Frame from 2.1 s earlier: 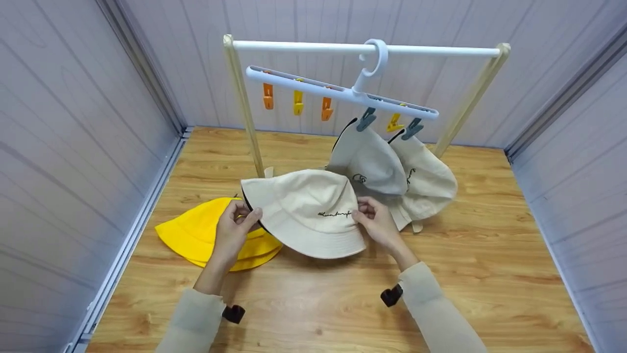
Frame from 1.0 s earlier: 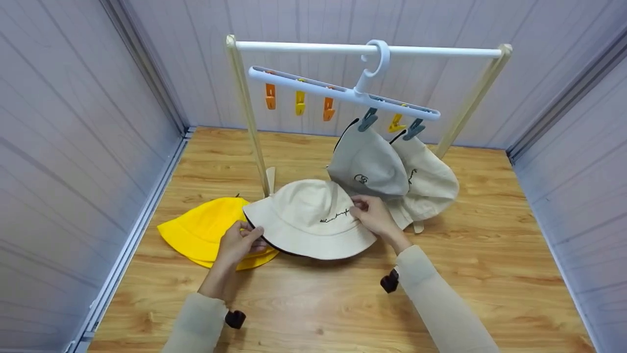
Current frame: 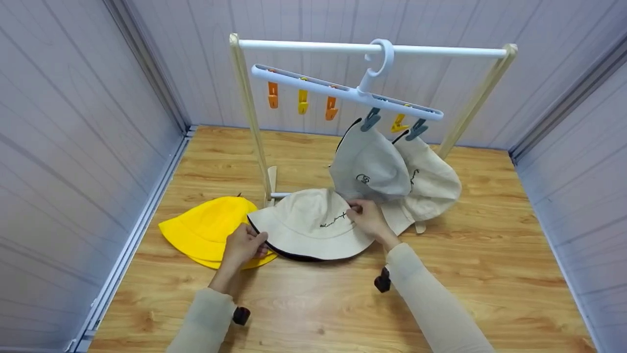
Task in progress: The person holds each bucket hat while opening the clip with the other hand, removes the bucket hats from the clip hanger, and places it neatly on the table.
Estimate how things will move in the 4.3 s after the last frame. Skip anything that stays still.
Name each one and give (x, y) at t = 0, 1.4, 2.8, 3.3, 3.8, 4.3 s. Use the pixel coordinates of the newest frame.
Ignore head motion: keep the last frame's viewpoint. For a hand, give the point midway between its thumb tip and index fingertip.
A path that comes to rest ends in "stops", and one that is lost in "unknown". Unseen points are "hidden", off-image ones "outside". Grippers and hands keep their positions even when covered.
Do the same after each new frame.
left hand: (259, 234) (253, 207) (314, 154) (330, 147) (337, 147) (338, 147)
right hand: (344, 206) (359, 189) (394, 139) (396, 138) (394, 140) (390, 135)

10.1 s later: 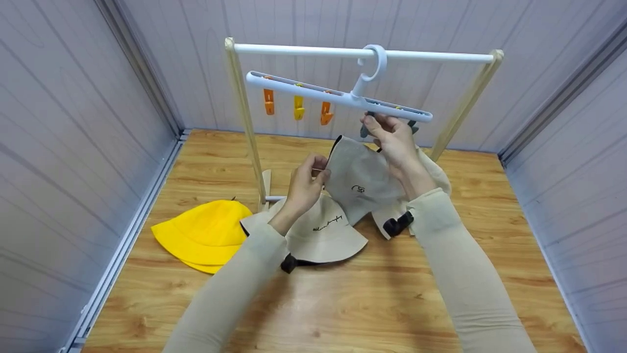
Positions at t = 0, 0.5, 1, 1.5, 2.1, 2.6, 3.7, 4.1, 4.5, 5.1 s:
grey Smile bucket hat: (362, 179) (361, 179) (361, 179) (361, 177) (362, 175) (365, 176) (373, 189) (373, 194) (373, 200) (379, 208)
left hand: (326, 166) (325, 166) (324, 167) (323, 167) (323, 168) (327, 170) (329, 182) (328, 186) (329, 196) (334, 202)
right hand: (363, 115) (363, 117) (368, 122) (385, 140) (410, 164) (402, 181) (414, 177) (413, 179) (414, 182) (419, 183)

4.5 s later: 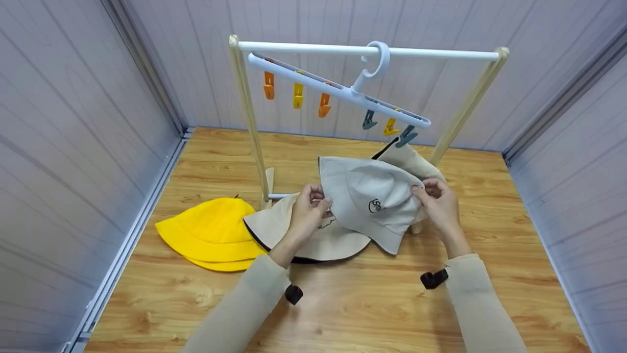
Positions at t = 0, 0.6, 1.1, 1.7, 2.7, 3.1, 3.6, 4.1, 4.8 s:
grey Smile bucket hat: (370, 200) (376, 208) (380, 226) (387, 244) (389, 237) stops
left hand: (326, 193) (330, 200) (334, 222) (341, 244) (348, 250) (347, 251) (342, 244) (337, 222) (340, 183)
right hand: (413, 185) (417, 186) (414, 200) (411, 213) (410, 202) (410, 201) (414, 197) (418, 183) (425, 155)

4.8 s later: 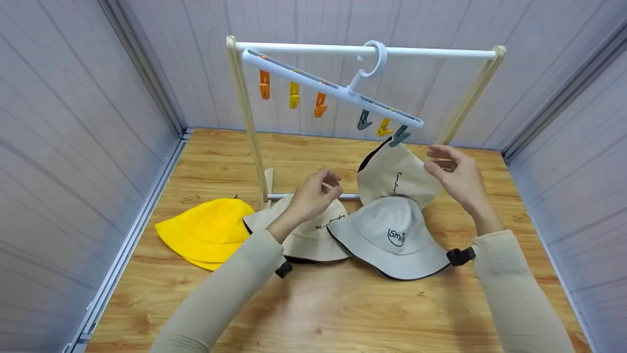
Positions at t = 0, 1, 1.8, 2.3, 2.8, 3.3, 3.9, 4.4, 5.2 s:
left hand: (339, 183) (352, 152) (367, 152) (377, 150) (377, 148) (378, 148) (379, 148) (380, 148) (374, 152)
right hand: (423, 153) (427, 135) (425, 135) (422, 135) (415, 134) (404, 132) (404, 128) stops

